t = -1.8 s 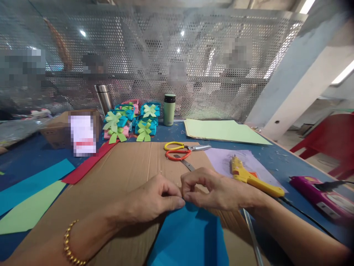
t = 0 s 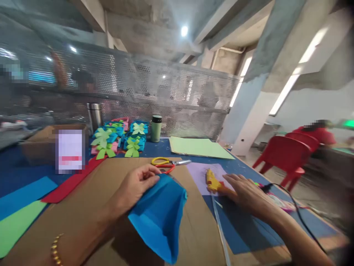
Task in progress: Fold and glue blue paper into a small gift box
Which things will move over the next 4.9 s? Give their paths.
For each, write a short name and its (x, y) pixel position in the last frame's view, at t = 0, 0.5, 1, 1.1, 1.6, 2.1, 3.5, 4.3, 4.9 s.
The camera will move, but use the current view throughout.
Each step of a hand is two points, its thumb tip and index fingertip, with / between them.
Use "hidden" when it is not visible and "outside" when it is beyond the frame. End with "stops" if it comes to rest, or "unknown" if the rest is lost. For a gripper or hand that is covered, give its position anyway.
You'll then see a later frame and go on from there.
folded blue paper box: (160, 216) (171, 201) (152, 187) (154, 184) stops
yellow hot glue gun: (215, 183) (213, 182) (207, 166) (201, 162) (201, 170) (199, 172) (197, 175) (198, 176) (204, 170)
left hand: (163, 178)/(159, 175) (167, 181)/(162, 182) (156, 169)/(156, 171) (156, 170)/(157, 172) (157, 168)/(158, 172) (156, 170)/(159, 172) (157, 172)/(162, 177) (157, 173)/(162, 177) (155, 170)/(159, 171)
right hand: (221, 187)/(220, 185) (219, 186)/(220, 183) (208, 174)/(206, 173) (203, 173)/(204, 177) (201, 185)/(189, 172) (199, 186)/(190, 184) (199, 190)/(192, 191) (200, 192)/(190, 187) (204, 184)/(194, 184)

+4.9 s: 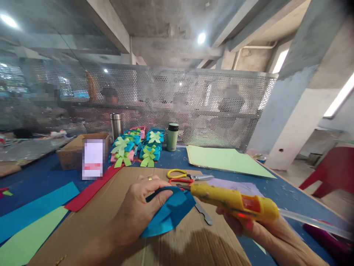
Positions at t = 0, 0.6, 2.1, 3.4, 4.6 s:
folded blue paper box: (170, 211) (168, 213) (196, 250) (185, 236) (183, 230)
yellow hot glue gun: (237, 202) (238, 198) (224, 192) (222, 193) (238, 203)
left hand: (170, 190)/(175, 193) (167, 183)/(167, 184) (179, 203)/(174, 203) (174, 197)/(165, 174) (167, 187)/(174, 180)
right hand: (238, 220)/(221, 215) (238, 216)/(219, 209) (203, 207)/(200, 190) (202, 206)/(203, 203) (247, 208)/(236, 188)

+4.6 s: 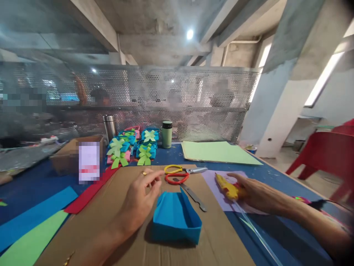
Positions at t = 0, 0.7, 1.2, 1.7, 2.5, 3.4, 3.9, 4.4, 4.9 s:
folded blue paper box: (176, 219) (176, 219) (176, 219) (176, 219) (176, 219) (162, 239) (153, 245) (146, 263) (154, 252)
left hand: (162, 180)/(169, 173) (167, 185)/(162, 189) (164, 180)/(156, 195) (163, 177)/(154, 201) (161, 181)/(160, 194) (172, 190)/(171, 183) (163, 218)/(174, 205) (161, 221)/(161, 214) (159, 211)/(161, 211)
right hand: (237, 192)/(226, 176) (203, 198)/(191, 189) unknown

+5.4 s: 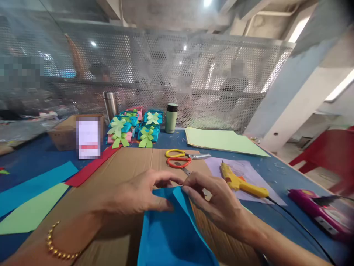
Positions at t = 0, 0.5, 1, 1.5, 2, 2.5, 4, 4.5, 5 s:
folded blue paper box: (171, 233) (176, 238) (175, 228) (174, 226) (171, 227) (171, 227) (160, 204) (168, 174) (171, 179)
left hand: (178, 209)/(189, 186) (185, 200)/(183, 202) (178, 190)/(178, 198) (176, 187)/(180, 195) (173, 185)/(176, 193) (175, 184)/(176, 192) (149, 140)/(150, 147) (147, 155)/(142, 181) (174, 183)/(178, 157)
right hand: (183, 187)/(185, 194) (185, 194)/(191, 201) (191, 202)/(187, 199) (191, 198)/(187, 203) (189, 205)/(181, 205) (188, 204)/(178, 194) (193, 195)/(196, 199) (187, 184)/(193, 189) (183, 188)/(186, 193)

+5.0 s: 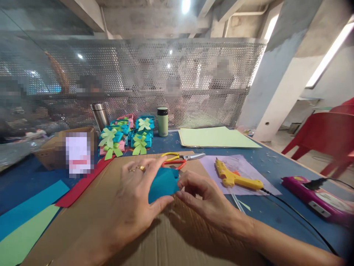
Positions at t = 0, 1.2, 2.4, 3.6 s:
folded blue paper box: (164, 185) (166, 179) (167, 180) (170, 181)
left hand: (167, 189)/(167, 161) (168, 195)/(174, 198) (165, 196)/(174, 198) (163, 194)/(176, 195)
right hand: (177, 193)/(181, 197) (180, 195)/(186, 200) (182, 203)/(183, 199) (196, 176)/(190, 174)

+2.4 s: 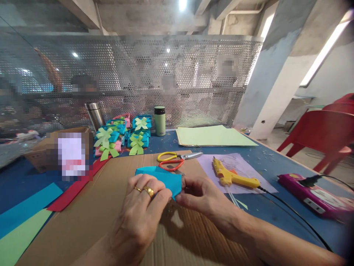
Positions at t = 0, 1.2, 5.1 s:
folded blue paper box: (163, 180) (166, 181) (159, 188)
right hand: (178, 203)/(179, 200) (193, 176)/(186, 174) unknown

